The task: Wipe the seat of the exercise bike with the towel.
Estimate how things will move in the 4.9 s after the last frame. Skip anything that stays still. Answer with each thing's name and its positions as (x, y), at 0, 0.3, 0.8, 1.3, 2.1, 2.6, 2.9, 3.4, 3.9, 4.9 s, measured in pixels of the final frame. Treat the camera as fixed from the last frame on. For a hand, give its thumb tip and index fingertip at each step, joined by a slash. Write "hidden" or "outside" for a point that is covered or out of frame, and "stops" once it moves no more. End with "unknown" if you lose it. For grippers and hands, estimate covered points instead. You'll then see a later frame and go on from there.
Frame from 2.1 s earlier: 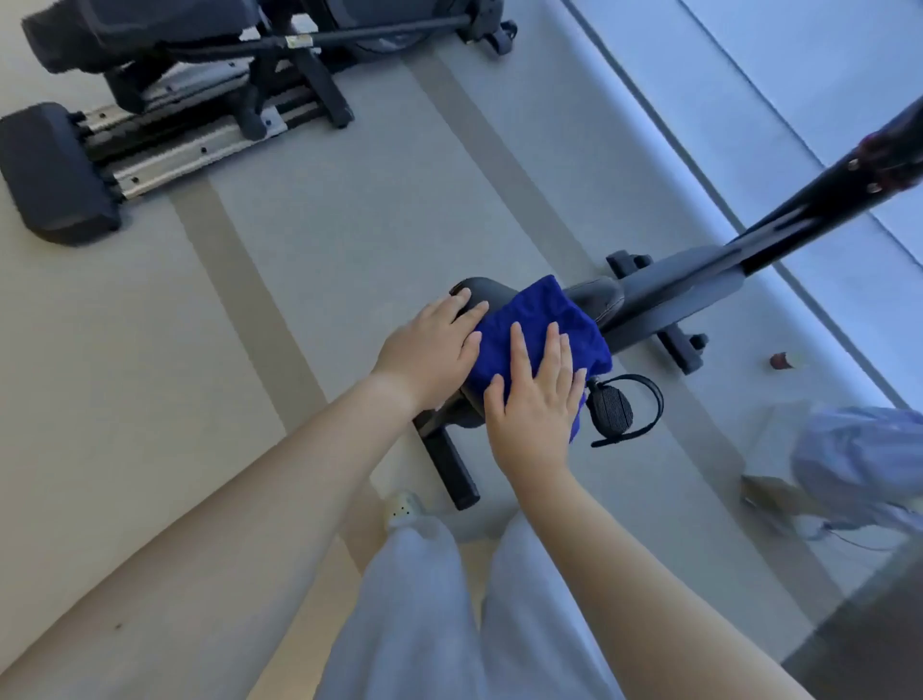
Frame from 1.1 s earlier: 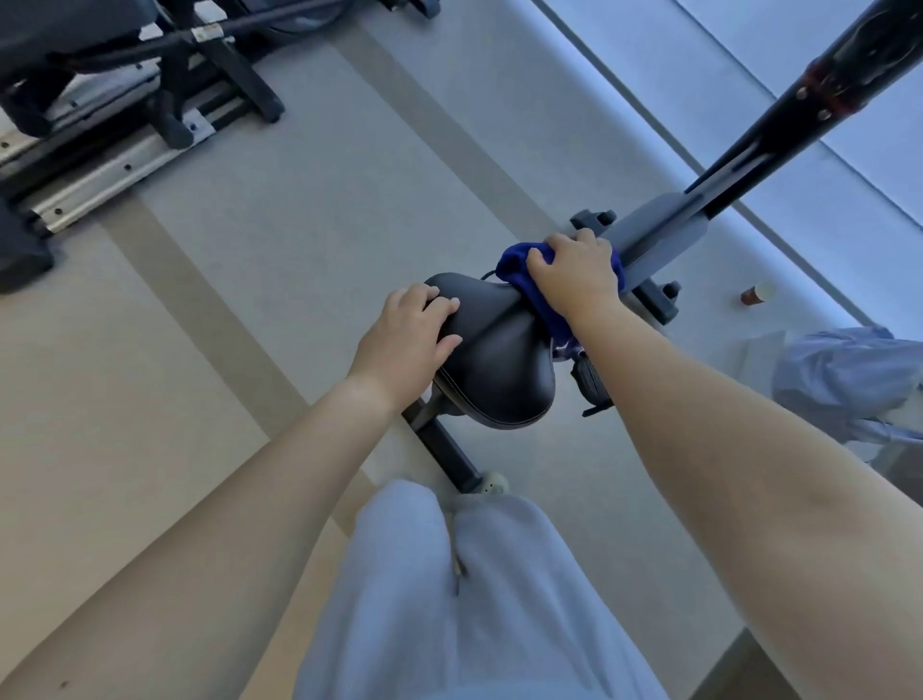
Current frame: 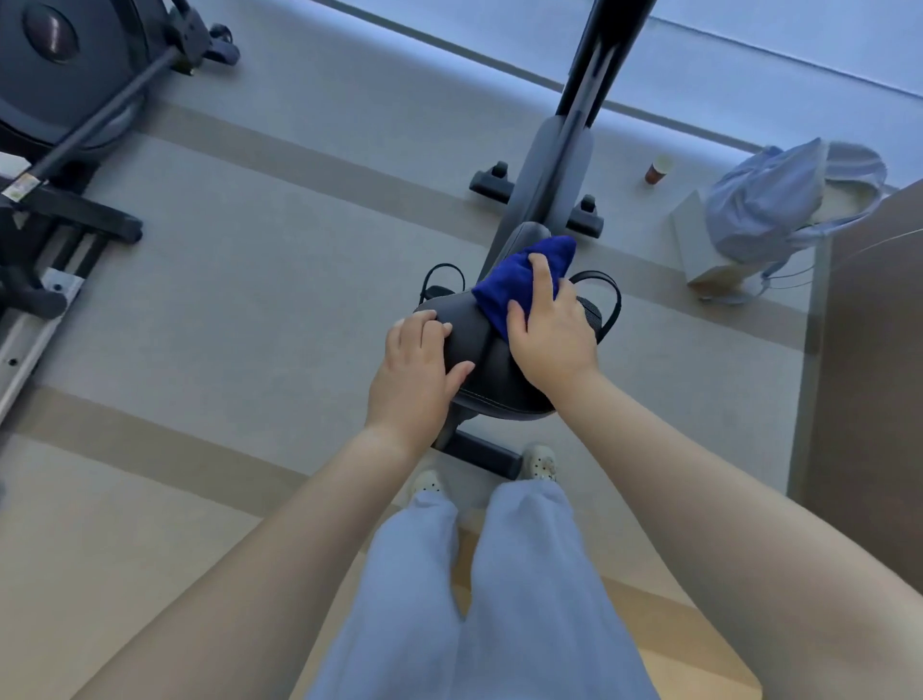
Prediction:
blue towel: (522, 281) (535, 255) (531, 234) (524, 233) (571, 373) (560, 394) (510, 408) (502, 410) (420, 347) (546, 380)
left hand: (465, 361)/(440, 330) (467, 359)/(443, 328) (467, 366)/(434, 341) (462, 367)/(425, 342) (464, 355)/(455, 291) (453, 329)/(472, 295) (433, 313)/(469, 306) (496, 282)/(541, 298) (498, 248)/(534, 281) (494, 253)/(547, 266)
right hand: (515, 299)/(539, 255) (534, 225)/(536, 213) (467, 268)/(476, 273) (479, 245)/(487, 240) (576, 349)/(558, 349) (577, 383)/(573, 371) (532, 413)/(552, 422) (518, 415)/(540, 426) (413, 360)/(418, 371) (529, 341)/(572, 360)

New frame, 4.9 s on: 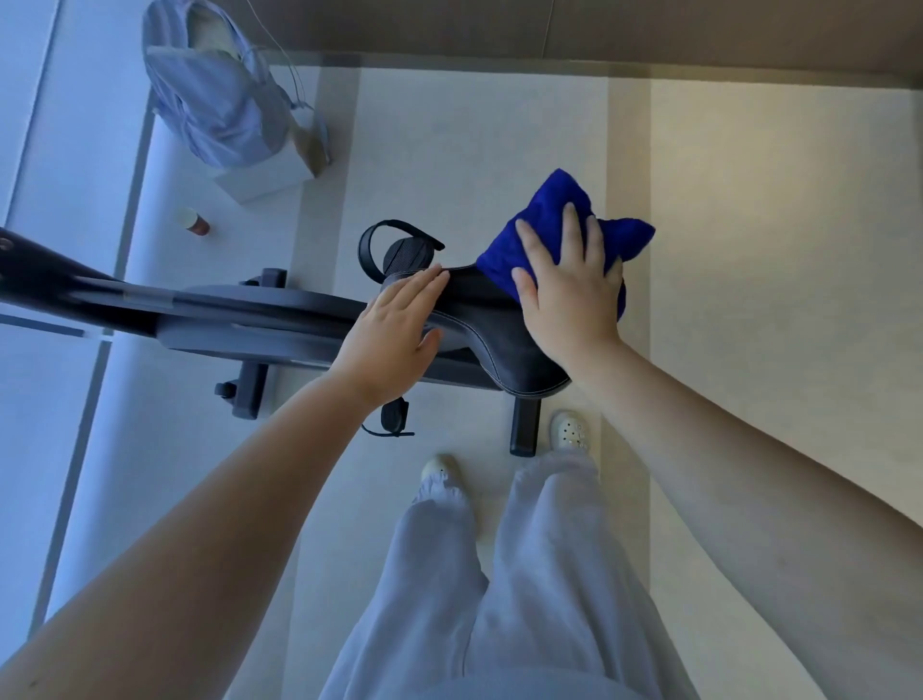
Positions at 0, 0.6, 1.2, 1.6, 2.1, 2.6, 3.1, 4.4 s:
blue towel: (560, 242) (511, 271) (532, 258) (535, 248) (532, 300) (542, 257) (535, 315) (535, 293)
left hand: (436, 324)/(440, 266) (397, 337)/(392, 277) (384, 324)/(388, 276) (383, 330)/(388, 276) (386, 331)/(387, 277) (388, 335)/(387, 278) (392, 336)/(388, 280) (441, 305)/(419, 261)
right hand: (522, 268)/(529, 224) (454, 313)/(447, 254) (500, 311)/(493, 262) (490, 269)/(499, 242) (506, 323)/(517, 288) (461, 237)/(501, 232) (488, 368)/(493, 303) (568, 275)/(553, 228)

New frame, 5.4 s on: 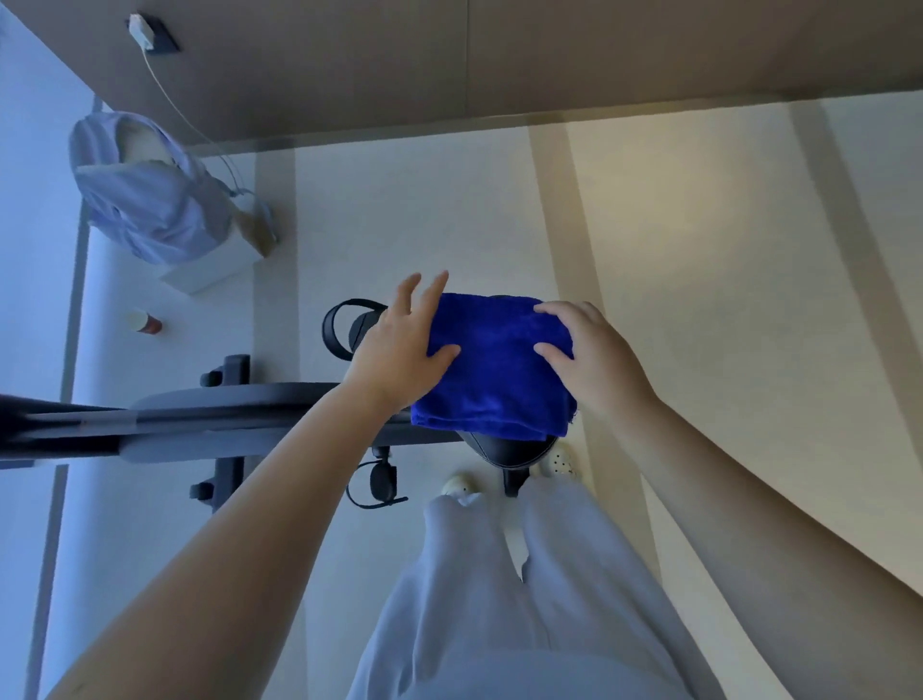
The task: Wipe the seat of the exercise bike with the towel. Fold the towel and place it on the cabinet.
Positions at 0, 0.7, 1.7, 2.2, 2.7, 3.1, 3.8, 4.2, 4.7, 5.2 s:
blue towel: (493, 364) (518, 368) outside outside outside outside hidden hidden hidden hidden
left hand: (455, 343)/(440, 274) (498, 381)/(496, 336) outside outside outside outside unknown
right hand: (543, 339)/(539, 301) (568, 361)/(559, 315) outside outside outside outside unknown

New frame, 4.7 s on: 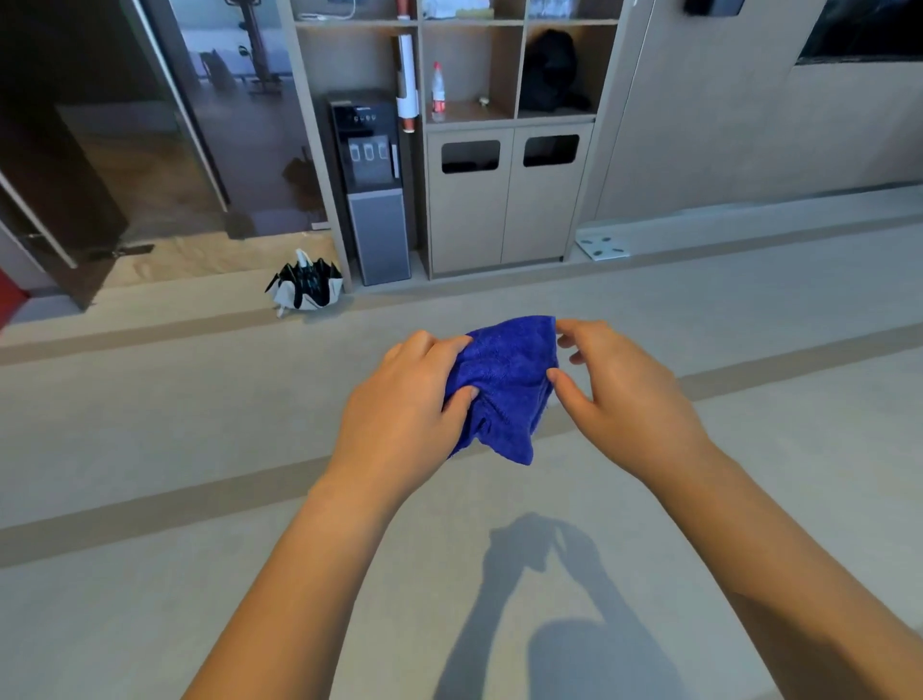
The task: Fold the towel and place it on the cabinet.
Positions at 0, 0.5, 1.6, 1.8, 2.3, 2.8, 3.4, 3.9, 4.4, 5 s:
blue towel: (502, 385) (560, 226) (543, 118) (541, 113) (549, 102) (526, 102) (492, 99) (484, 113) stops
left hand: (474, 372)/(478, 331) (545, 217)/(541, 196) (535, 112)/(532, 103) (533, 108)/(531, 99) (542, 98)/(537, 91) (521, 101)/(516, 94) (487, 97)/(484, 91) (478, 111)/(475, 105) (477, 112)/(472, 108) (479, 117)/(468, 111)
right hand: (550, 368)/(547, 323) (584, 219)/(576, 198) (557, 116)/(554, 107) (558, 109)/(555, 101) (556, 104)/(552, 98) (532, 102)/(530, 99) (499, 98)/(498, 98) (490, 109)/(489, 110) (488, 108)/(485, 103) (484, 117)/(482, 113)

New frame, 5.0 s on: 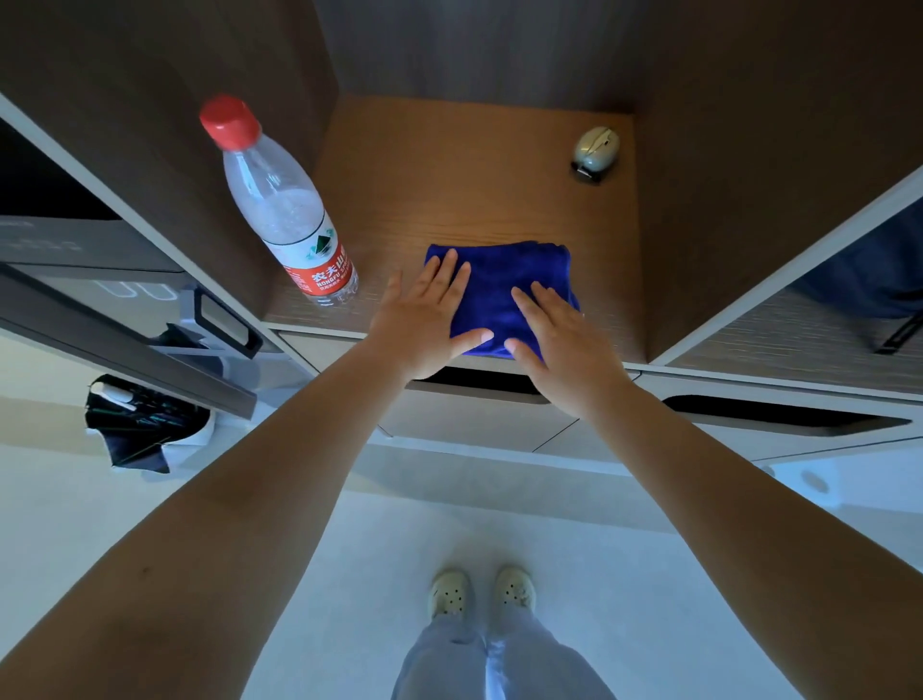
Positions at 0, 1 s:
blue towel: (500, 296) (496, 267)
right hand: (509, 336)/(521, 284) (516, 304)/(531, 256)

